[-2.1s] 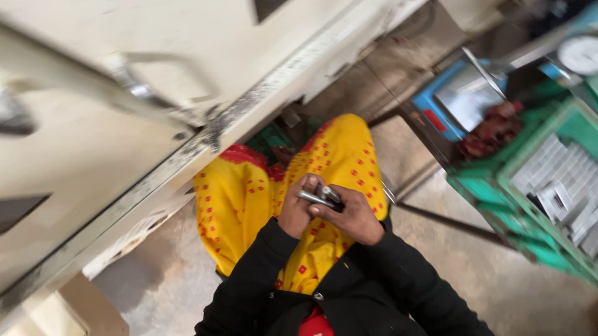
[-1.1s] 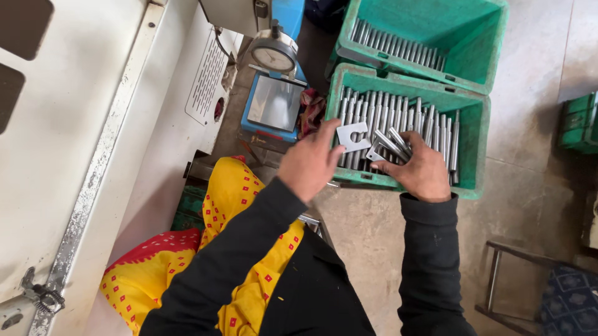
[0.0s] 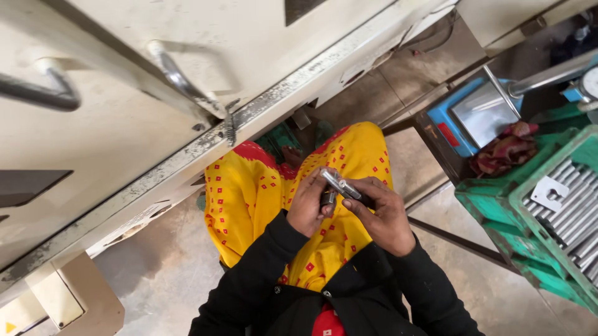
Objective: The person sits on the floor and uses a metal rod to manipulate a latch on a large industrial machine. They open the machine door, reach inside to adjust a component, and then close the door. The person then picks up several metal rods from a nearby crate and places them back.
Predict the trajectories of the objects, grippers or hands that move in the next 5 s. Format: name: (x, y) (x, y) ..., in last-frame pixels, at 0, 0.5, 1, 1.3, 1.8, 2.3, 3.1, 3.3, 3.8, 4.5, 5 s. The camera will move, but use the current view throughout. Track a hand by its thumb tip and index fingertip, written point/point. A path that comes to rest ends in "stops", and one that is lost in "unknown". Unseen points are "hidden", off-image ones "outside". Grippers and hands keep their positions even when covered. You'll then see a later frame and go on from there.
U-shaped metal snap gauge: (328, 197) (318, 202) (325, 199) (319, 199) (320, 204) (320, 202) (321, 202) (323, 205) (317, 196) (362, 189) (327, 179)
pair of steel rods: (344, 187) (335, 199) (335, 201) (343, 193) (334, 194) (330, 189) (337, 196) (334, 200) (419, 232) (583, 244) outside
left hand: (320, 171)/(334, 177) (316, 176)/(328, 190) (318, 180)/(331, 190) (312, 176)/(326, 182) (316, 182)/(328, 190) (315, 178)/(328, 189) (314, 178)/(329, 191) (318, 181)/(330, 191) (308, 175)/(316, 184) (354, 168)/(358, 180) (323, 158)/(325, 169)
right hand: (347, 204)/(347, 185) (333, 208)/(335, 195) (326, 217)/(333, 204) (335, 206)/(340, 188) (329, 206)/(338, 183) (329, 203)/(335, 188) (329, 204)/(331, 203) (326, 214)/(332, 203) (423, 222)/(416, 227) (572, 235)/(569, 230) outside

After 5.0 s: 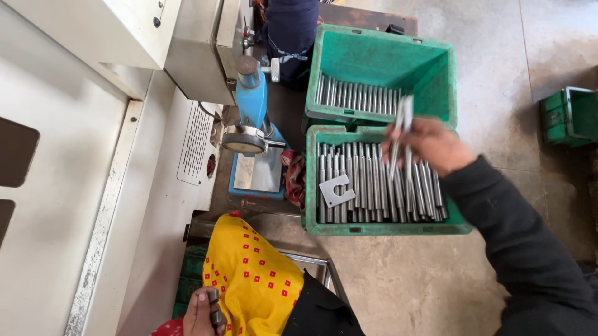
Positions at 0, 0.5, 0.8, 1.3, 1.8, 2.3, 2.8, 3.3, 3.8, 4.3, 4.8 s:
U-shaped metal snap gauge: (215, 308) (201, 329) (212, 318) (214, 319) (193, 334) (198, 322) outside (242, 302) (340, 193) (333, 203) (333, 203)
pair of steel rods: (402, 140) (345, 92) (346, 92) (347, 93) hidden hidden hidden hidden hidden hidden hidden
bundle of steel rods: hidden hidden hidden hidden (412, 184) (412, 184) (391, 172) (396, 173) (399, 175) (442, 196) (398, 182)
left hand: (201, 289)/(215, 292) (187, 311)/(200, 311) (196, 303)/(211, 305) (199, 303)/(213, 304) (182, 313)/(193, 315) (188, 306)/(199, 305) (169, 334)/(182, 330) (238, 286)/(245, 277) (337, 205)/(330, 185) (277, 249)/(272, 228) (234, 290)/(232, 275)
right hand: (397, 130)/(391, 131) (345, 99)/(348, 85) (341, 106)/(349, 80) (344, 102)/(344, 88) (400, 69)/(395, 72) (390, 159)/(416, 151) (384, 175)/(398, 154) (384, 178)/(402, 158) (380, 172)/(396, 162) (447, 165)/(454, 169) (401, 151)/(409, 147)

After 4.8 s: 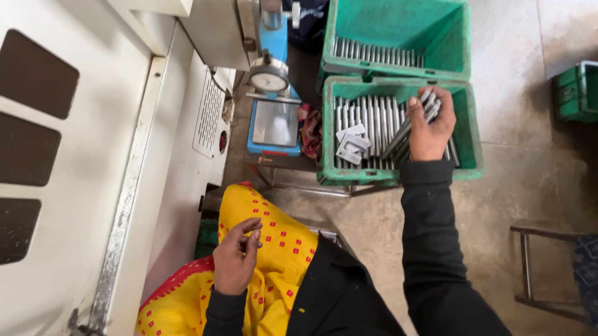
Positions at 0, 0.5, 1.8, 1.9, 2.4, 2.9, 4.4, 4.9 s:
bundle of steel rods: (413, 126) (402, 159) outside outside (224, 301) (246, 291) (229, 309) (237, 305)
left hand: (256, 232)/(254, 220) (249, 235)/(258, 226) (199, 279)/(204, 272) (198, 280)/(203, 274) (210, 279)/(221, 256) (260, 282)/(250, 267) (233, 286)/(231, 279) (209, 323)/(204, 307)
right hand: (415, 99)/(424, 95) (423, 131)/(425, 128) outside outside (208, 285)/(200, 285) (236, 252)/(229, 256) (249, 296)/(229, 282) (245, 291)/(225, 287)

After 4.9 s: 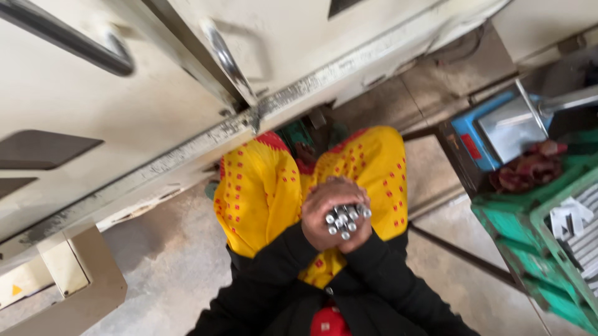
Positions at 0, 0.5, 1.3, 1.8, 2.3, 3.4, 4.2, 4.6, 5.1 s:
bundle of steel rods: (345, 217) (346, 222) (322, 194) (339, 210) (342, 210) outside outside hidden hidden
single steel rod: hidden hidden hidden hidden hidden (285, 186) (331, 195) (325, 226) (369, 175)
single steel rod: hidden hidden hidden hidden hidden (276, 186) (325, 199) (334, 216) (377, 176)
left hand: (306, 203)/(315, 189) (301, 197)/(311, 188) (311, 191)/(320, 169) (338, 219)/(345, 197) (335, 216)/(342, 190) (291, 153)/(299, 146) (351, 181)/(363, 171) (356, 227)/(363, 217) (295, 207)/(297, 169)
right hand: (343, 212)/(328, 191) (345, 195)/(330, 189) (335, 203)/(330, 178) (335, 223)/(338, 189) (329, 222)/(335, 187) outside (348, 229)/(359, 191) (324, 212)/(314, 191) (366, 173)/(358, 177)

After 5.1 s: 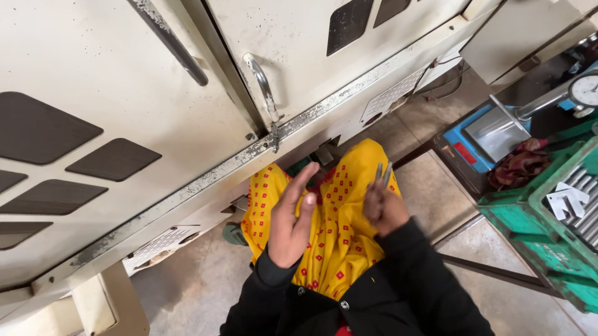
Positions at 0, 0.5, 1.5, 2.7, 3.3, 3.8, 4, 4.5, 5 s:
single steel rod: (377, 185) (345, 205) (312, 206) (183, 103) (165, 100) (186, 81) (174, 80) (174, 89) (205, 98)
single steel rod: (385, 185) (351, 214) (321, 204) (265, 73) (266, 94) (268, 103) (263, 99) (270, 91) (300, 74)
cream machine door with long handle: (112, 107) (112, 107) (112, 107) (112, 107) (112, 107) outside outside (1, 72) outside
cream machine door with short handle: (327, 42) (327, 42) (327, 42) (327, 42) (327, 42) outside outside outside outside
left hand: (315, 198)/(314, 168) (342, 214)/(340, 190) (321, 213)/(327, 204) (195, 79)/(165, 33) (103, 76)/(128, 70) (195, 45)/(206, 12) (195, 38)/(223, 18) (196, 50)/(218, 40) (209, 47)/(207, 32)
right hand: (375, 184)/(367, 188) (329, 221)/(325, 212) (319, 176)/(307, 162) (237, 84)/(245, 77) (249, 117)/(248, 98) (245, 114)/(245, 100) (239, 115)/(248, 103) (244, 104)/(253, 95) (273, 82)/(277, 78)

